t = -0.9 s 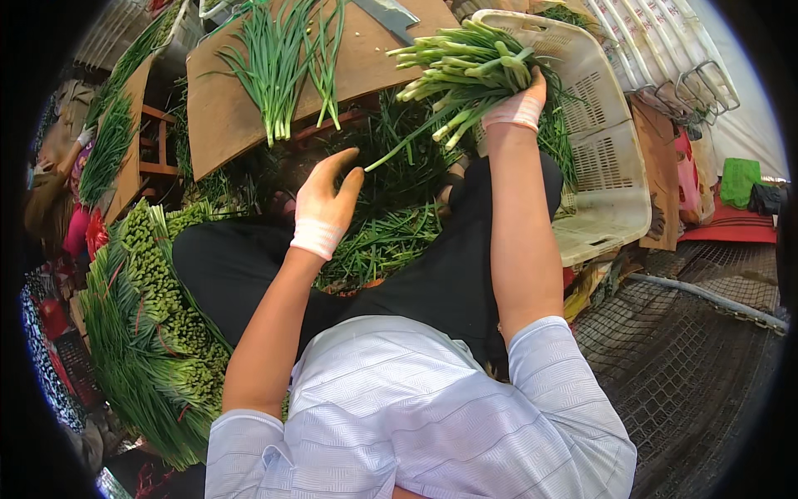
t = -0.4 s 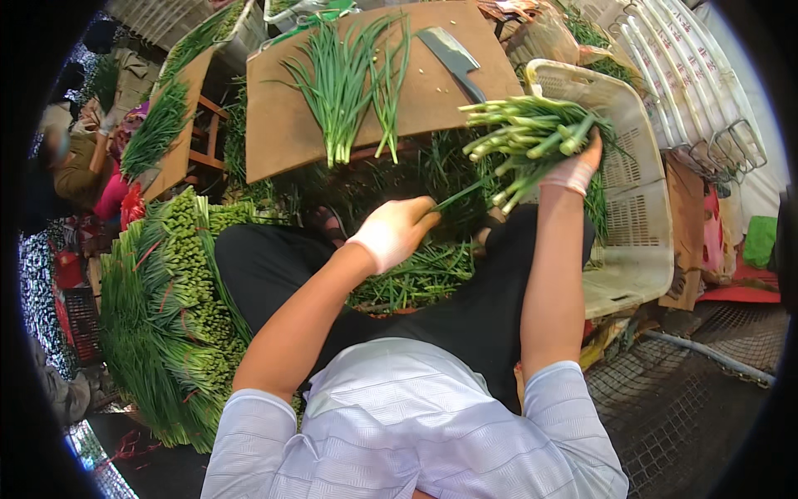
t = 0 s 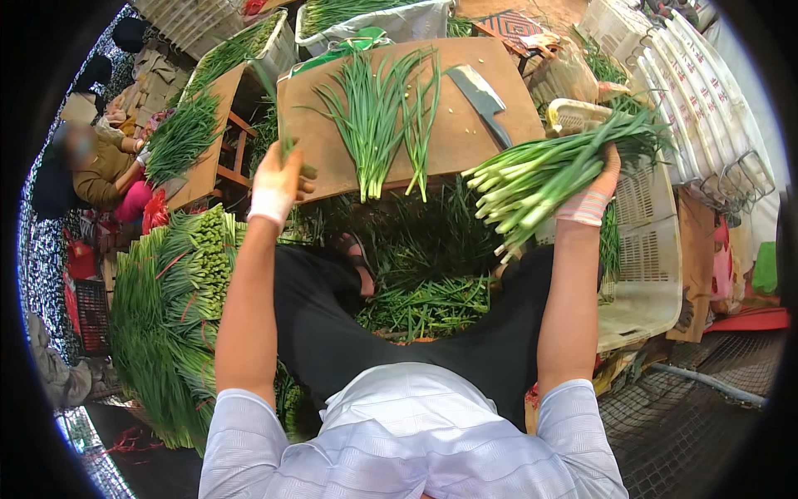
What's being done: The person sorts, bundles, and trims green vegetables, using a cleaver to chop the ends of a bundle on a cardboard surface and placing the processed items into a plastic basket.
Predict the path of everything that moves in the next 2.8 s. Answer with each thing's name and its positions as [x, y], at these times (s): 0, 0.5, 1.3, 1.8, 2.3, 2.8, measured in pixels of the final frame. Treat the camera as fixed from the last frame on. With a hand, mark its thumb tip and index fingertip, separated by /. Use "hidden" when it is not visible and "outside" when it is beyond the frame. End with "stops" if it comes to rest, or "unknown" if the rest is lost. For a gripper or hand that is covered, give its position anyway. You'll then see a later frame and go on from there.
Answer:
large bunch of green scallions: [561, 171] [444, 104] [391, 117] [388, 122] [378, 110] [389, 119]
left hand: [299, 151]/[298, 143] [345, 151]/[344, 156] [351, 158]/[332, 143] [350, 165]/[341, 157] [367, 146]/[339, 133] [351, 157]/[332, 135]
right hand: [612, 141]/[582, 125] [431, 63]/[431, 74] [421, 153]/[448, 130] [447, 141]/[473, 131] [381, 150]/[375, 133] [434, 136]/[433, 113]

